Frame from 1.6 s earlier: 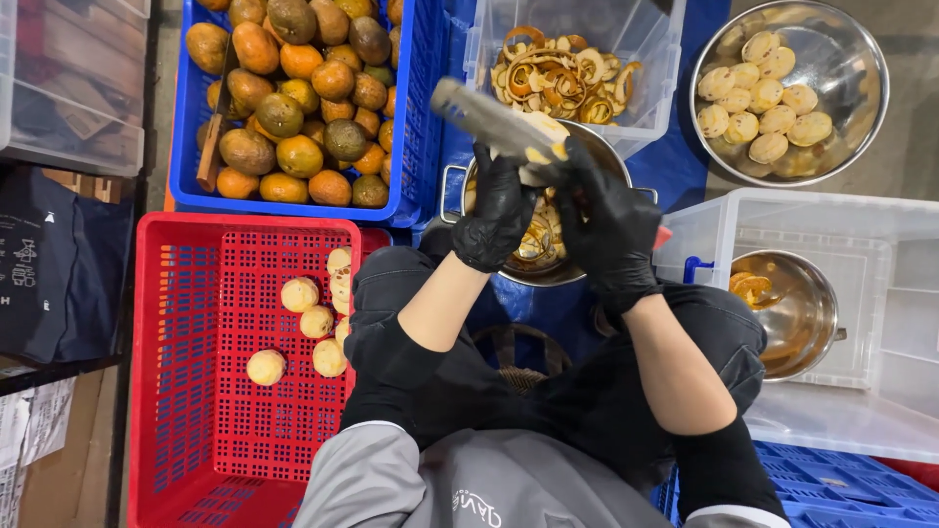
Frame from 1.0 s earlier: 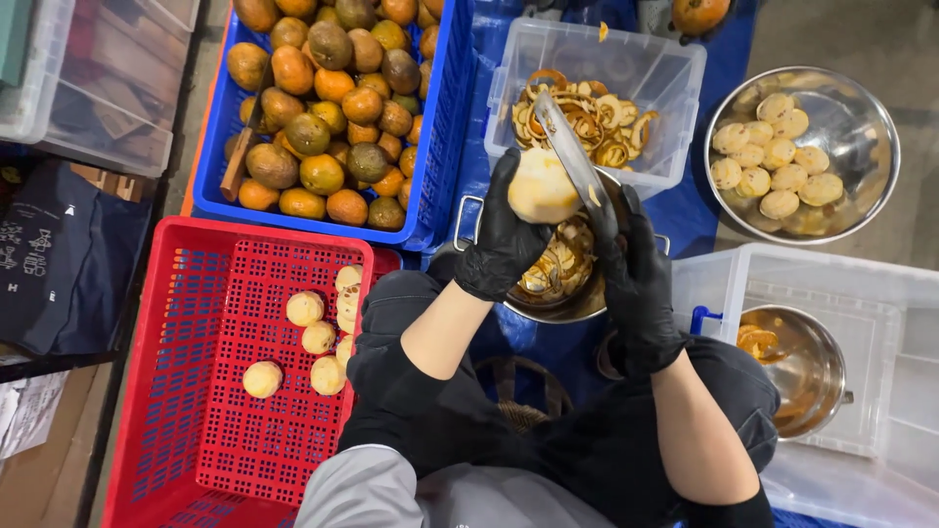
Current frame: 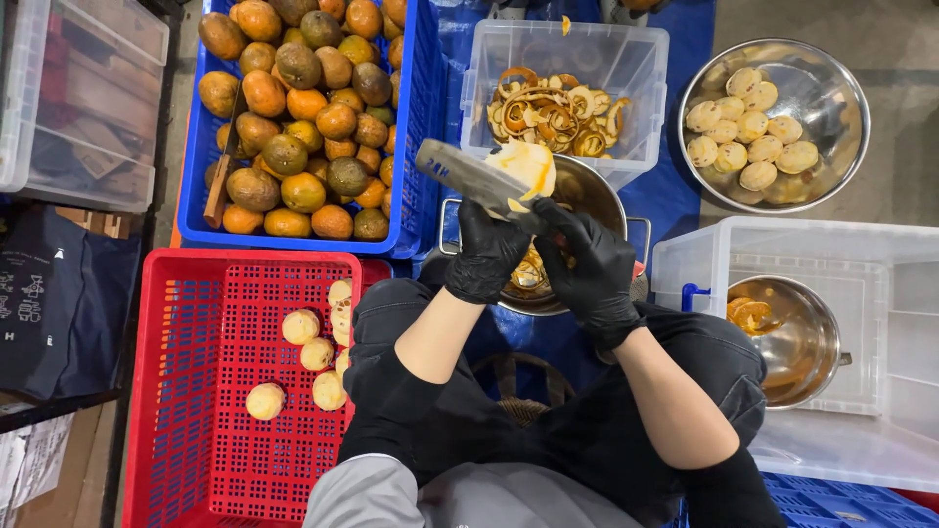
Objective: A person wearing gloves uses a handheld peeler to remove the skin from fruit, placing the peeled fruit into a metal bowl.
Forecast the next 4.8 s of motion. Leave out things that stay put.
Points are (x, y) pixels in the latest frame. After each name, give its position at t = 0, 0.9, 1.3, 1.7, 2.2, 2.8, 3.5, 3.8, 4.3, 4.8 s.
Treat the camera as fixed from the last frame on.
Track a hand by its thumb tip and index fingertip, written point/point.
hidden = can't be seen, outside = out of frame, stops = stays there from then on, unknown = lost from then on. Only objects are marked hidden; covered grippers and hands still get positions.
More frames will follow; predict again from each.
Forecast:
large knife with red handle: (514, 198) (561, 174) (535, 200) (547, 201) (555, 214) (564, 211) (569, 223) (574, 236) (557, 176) (550, 202)
pale peeled round fruit: (521, 176) (504, 174) (520, 181) (520, 196) (540, 258) (302, 348) (310, 381) stops
greenish-brown round fruit: (348, 176) (348, 176) (348, 176) (348, 176) (348, 176) (348, 176) (329, 170) (334, 167) (480, 169) (520, 176)
left hand: (477, 167)/(506, 150) (471, 157)/(497, 136) (489, 172)/(509, 151) (490, 183)/(515, 154) (553, 246)/(556, 171) (316, 329)/(289, 322) (361, 189)/(356, 168) (367, 174)/(350, 158) (441, 123)/(486, 139) (498, 135)/(529, 145)
right hand: (536, 231)/(541, 210) (592, 221)/(596, 205) (565, 239)/(570, 216) (569, 241)/(574, 218) (584, 250)/(583, 216) (573, 249)/(585, 203) (582, 245)/(584, 232) (579, 265)/(587, 237) (576, 232)/(577, 201) (578, 247)/(583, 226)

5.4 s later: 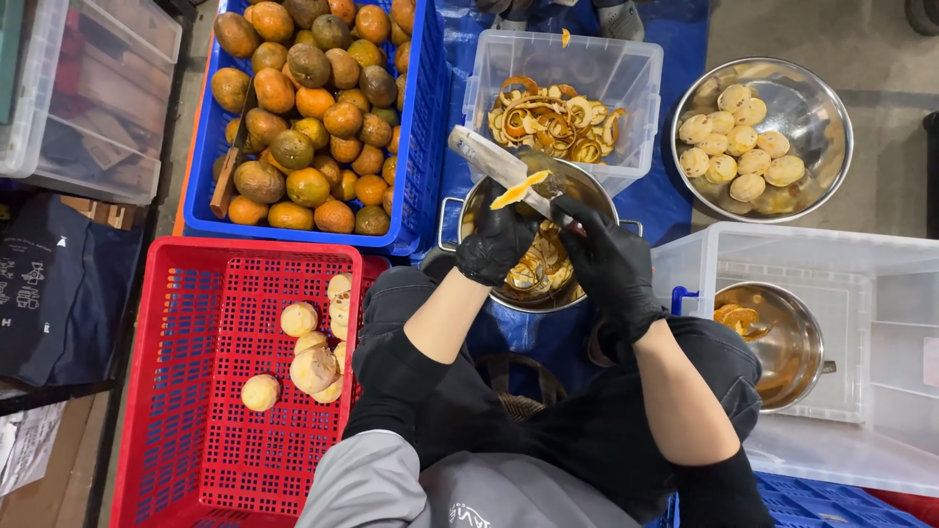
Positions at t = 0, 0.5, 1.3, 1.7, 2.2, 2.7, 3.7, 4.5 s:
large knife with red handle: (534, 197) (546, 179) (617, 178) (555, 165) (585, 198) (581, 191) (526, 184) (544, 180)
greenish-brown round fruit: (521, 182) (540, 190) (537, 195) (524, 178) (519, 172) (518, 170) (509, 159) (503, 165)
left hand: (493, 154)/(519, 153) (499, 144)/(527, 146) (513, 152)/(536, 152) (499, 139)/(526, 148) (491, 138)/(523, 150) (483, 139)/(522, 151) (475, 140)/(501, 131) (479, 143)/(491, 121)
right hand: (565, 236)/(563, 206) (573, 227)/(576, 186) (606, 191)/(606, 160) (574, 207)/(580, 180) (581, 212)/(579, 180) (586, 211)/(586, 173) (553, 226)/(547, 201) (578, 232)/(582, 209)

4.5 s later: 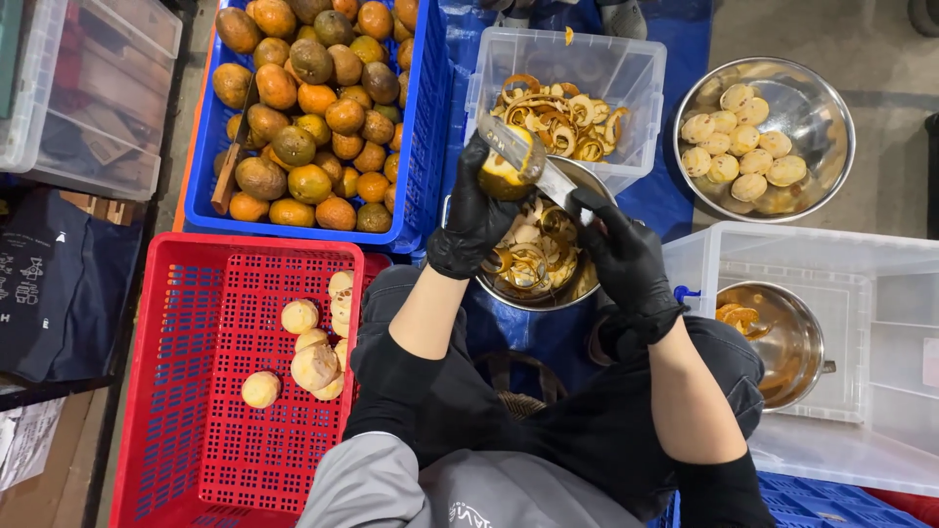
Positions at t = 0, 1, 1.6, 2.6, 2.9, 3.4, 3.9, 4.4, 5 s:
greenish-brown round fruit: (509, 164) (514, 168) (499, 152) (507, 171) (508, 158) (498, 157) (487, 161) (488, 152) (515, 181)
left hand: (485, 142)/(496, 120) (499, 161)/(514, 142) (486, 148)/(505, 136) (486, 160)/(504, 149) (498, 143)/(512, 139) (473, 144)/(493, 143) (485, 141)/(502, 140) (495, 162)/(510, 144) (529, 186)/(538, 157)

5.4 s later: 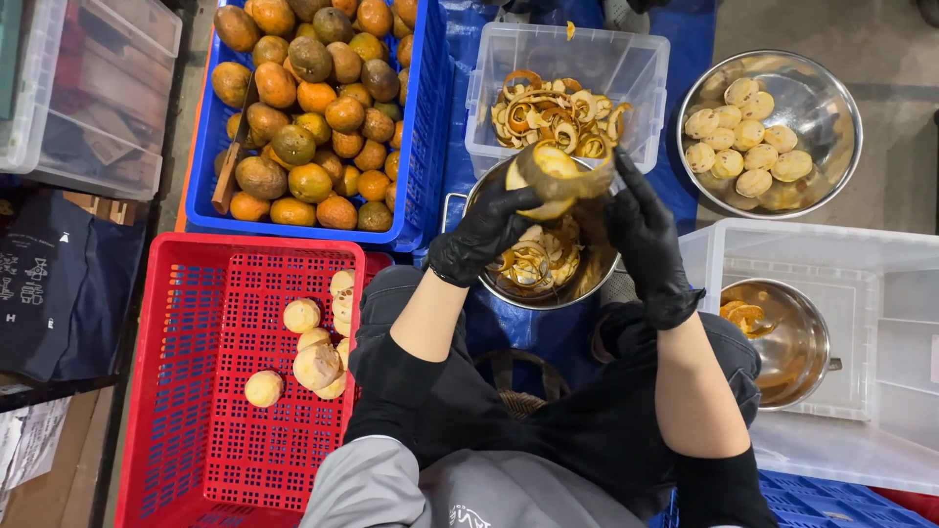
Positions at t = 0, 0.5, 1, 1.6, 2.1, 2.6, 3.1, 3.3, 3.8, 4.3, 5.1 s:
large knife with red handle: (605, 176) (596, 224) (538, 201) (549, 199) (557, 188) (594, 161) (587, 180) (603, 181) (538, 201) (536, 195) (536, 208)
greenish-brown round fruit: (540, 183) (513, 164) (510, 161) (510, 172) (532, 197) (517, 184) (520, 183) (512, 177) (515, 164) (512, 171) (515, 179)
left hand: (542, 186)/(545, 149) (504, 152)/(521, 137) (478, 126)/(512, 132) (489, 149)/(507, 136) (522, 170)/(536, 161) (498, 140)/(522, 133) (501, 138)/(525, 134) (494, 134)/(525, 141) (494, 149)/(513, 145) (476, 147)/(499, 140) (496, 173)/(479, 166)
right hand: (625, 188)/(616, 152) (617, 243)/(603, 207) (572, 242)/(570, 208) (586, 230)/(583, 211) (588, 225)/(587, 200) (598, 201)/(618, 189) (593, 212)/(617, 168) (608, 216)/(632, 179) (572, 239)/(569, 211) (575, 232)/(570, 204) (574, 232)/(571, 216)

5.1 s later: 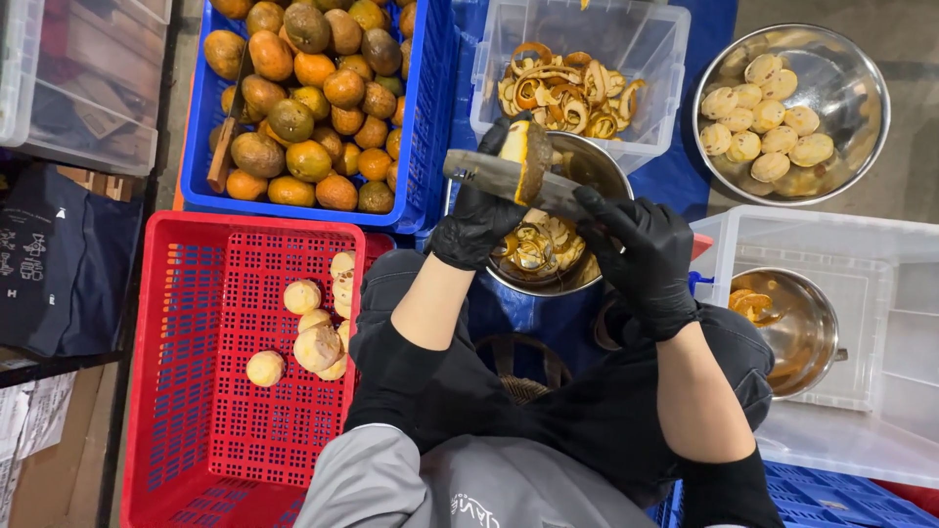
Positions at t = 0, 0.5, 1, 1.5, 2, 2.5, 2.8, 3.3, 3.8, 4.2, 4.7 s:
large knife with red handle: (546, 191) (563, 178) (607, 143) (548, 190) (525, 193) (537, 184) (547, 184) (546, 191) (545, 177) (589, 142) (606, 141)
greenish-brown round fruit: (522, 158) (514, 167) (548, 189) (522, 151) (524, 155) (513, 154) (519, 164) (529, 154) (528, 170) stops
left hand: (503, 151)/(485, 144) (484, 135)/(520, 131) (526, 130)/(546, 136) (514, 135)/(517, 131) (484, 170)/(451, 153) (489, 158)/(459, 150) (494, 149)/(474, 144) (496, 135)/(502, 132) (485, 136)/(519, 131) (499, 126)/(521, 119) (501, 127)/(522, 131)
right hand: (585, 217)/(583, 199) (606, 213)/(604, 188) (629, 183)/(631, 161) (581, 223)/(583, 209) (559, 217)/(555, 206) (576, 217)/(573, 197) (585, 215)/(582, 193) (583, 217)/(581, 204) (587, 207)/(589, 199) (613, 183)/(624, 158) (620, 189)/(629, 170)

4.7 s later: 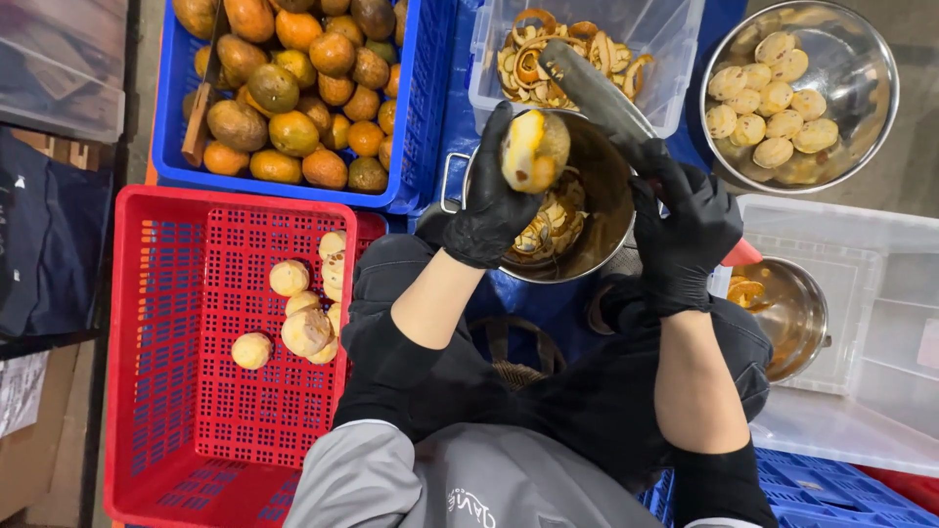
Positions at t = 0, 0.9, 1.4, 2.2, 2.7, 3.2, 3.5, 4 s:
large knife with red handle: (624, 125) (559, 182) (562, 178) (563, 185) (569, 176) (568, 186) (562, 182) (554, 198)
left hand: (510, 104)/(532, 109) (508, 117)/(526, 103) (520, 122)/(535, 101) (500, 125)/(520, 104) (502, 116)/(517, 97) (558, 142)/(580, 126) (530, 161)/(555, 149) (466, 174)/(451, 148)
right hand: (634, 177)/(647, 157) (590, 219)/(594, 197) (600, 212)/(604, 192) (604, 208)/(600, 187) (604, 210)/(607, 193) (603, 213)/(607, 201) (592, 215)/(599, 196) (589, 215)/(589, 197)

